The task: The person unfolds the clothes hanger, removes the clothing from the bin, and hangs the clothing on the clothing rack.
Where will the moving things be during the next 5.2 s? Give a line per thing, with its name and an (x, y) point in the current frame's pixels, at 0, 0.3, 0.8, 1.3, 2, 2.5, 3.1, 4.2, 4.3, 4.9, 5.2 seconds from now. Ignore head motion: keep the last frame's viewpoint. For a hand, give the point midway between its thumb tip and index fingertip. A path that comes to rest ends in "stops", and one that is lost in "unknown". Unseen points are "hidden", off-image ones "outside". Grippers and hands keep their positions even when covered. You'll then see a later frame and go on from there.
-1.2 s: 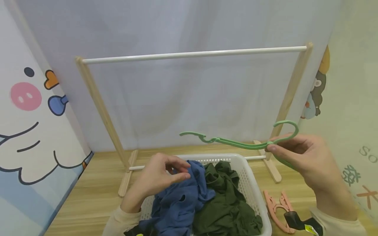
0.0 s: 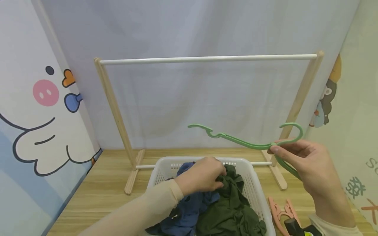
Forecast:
dark green sleeveless top: (230, 205) (230, 206) (230, 204) (230, 201) (220, 197) (215, 197) (215, 197) (221, 202) (221, 202) (217, 198) (217, 196)
left hand: (219, 178) (218, 180) (216, 181) (213, 166) (175, 164) (163, 196) (182, 167) (209, 171) (210, 169) (211, 163) (208, 158)

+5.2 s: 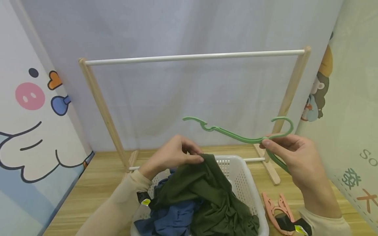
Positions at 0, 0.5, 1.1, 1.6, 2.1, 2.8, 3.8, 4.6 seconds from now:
green plastic folding hanger: (263, 139) (266, 138) (262, 139) (255, 142) (243, 132) (211, 111) (183, 117) (187, 139)
dark green sleeveless top: (210, 195) (202, 192) (201, 201) (200, 200) (199, 200) (198, 201) (195, 201) (191, 190)
left hand: (200, 156) (171, 154) (160, 190) (164, 181) (167, 179) (168, 188) (161, 182) (151, 157)
right hand: (257, 141) (259, 141) (256, 142) (251, 143) (239, 133) (206, 116) (179, 120) (185, 141)

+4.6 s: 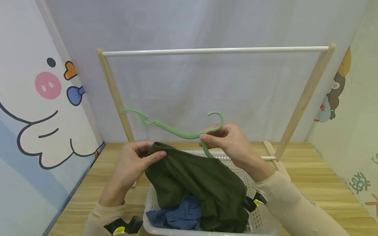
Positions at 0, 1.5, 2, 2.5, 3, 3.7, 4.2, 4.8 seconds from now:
green plastic folding hanger: (201, 134) (235, 142) (244, 150) (241, 159) (239, 158) (222, 160) (228, 162) (215, 154)
dark green sleeveless top: (204, 185) (212, 184) (213, 184) (212, 187) (213, 188) (214, 192) (216, 191) (214, 193)
left hand: (165, 151) (162, 150) (161, 150) (155, 150) (166, 151) (177, 153) (175, 151) (186, 156)
right hand: (198, 136) (231, 145) (239, 151) (235, 160) (233, 161) (219, 161) (224, 162) (212, 155)

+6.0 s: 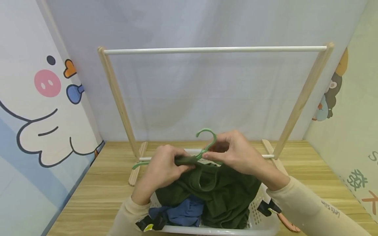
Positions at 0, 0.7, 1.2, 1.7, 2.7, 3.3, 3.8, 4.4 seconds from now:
green plastic folding hanger: (203, 153) (194, 145) (198, 146) (215, 136) (220, 131) (223, 129) (230, 120) (242, 94)
dark green sleeveless top: (214, 193) (209, 188) (209, 190) (215, 183) (217, 180) (220, 179) (225, 175) (227, 159)
left hand: (192, 162) (183, 157) (182, 157) (169, 150) (160, 144) (163, 145) (169, 149) (181, 154)
right hand: (200, 154) (231, 157) (243, 163) (256, 160) (266, 158) (268, 156) (278, 152) (289, 135)

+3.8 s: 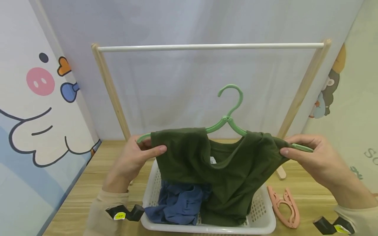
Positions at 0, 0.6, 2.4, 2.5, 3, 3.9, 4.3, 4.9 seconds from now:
green plastic folding hanger: (227, 119) (238, 92) hidden hidden (302, 27) (284, 56) (278, 64) (273, 69)
dark green sleeveless top: (221, 173) (224, 157) hidden hidden (258, 120) (253, 137) (253, 140) (253, 142)
left hand: (165, 147) (178, 153) (184, 156) stops
right hand: (274, 149) (284, 133) unknown

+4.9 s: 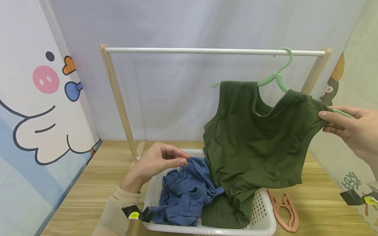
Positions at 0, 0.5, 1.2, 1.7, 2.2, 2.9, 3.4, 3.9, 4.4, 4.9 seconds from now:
left hand: (185, 158) (185, 160) (167, 149) (162, 157) stops
right hand: (311, 114) (327, 109) (339, 99) (304, 107) (244, 123) (219, 141) (215, 149) (215, 154) (220, 147) (236, 120)

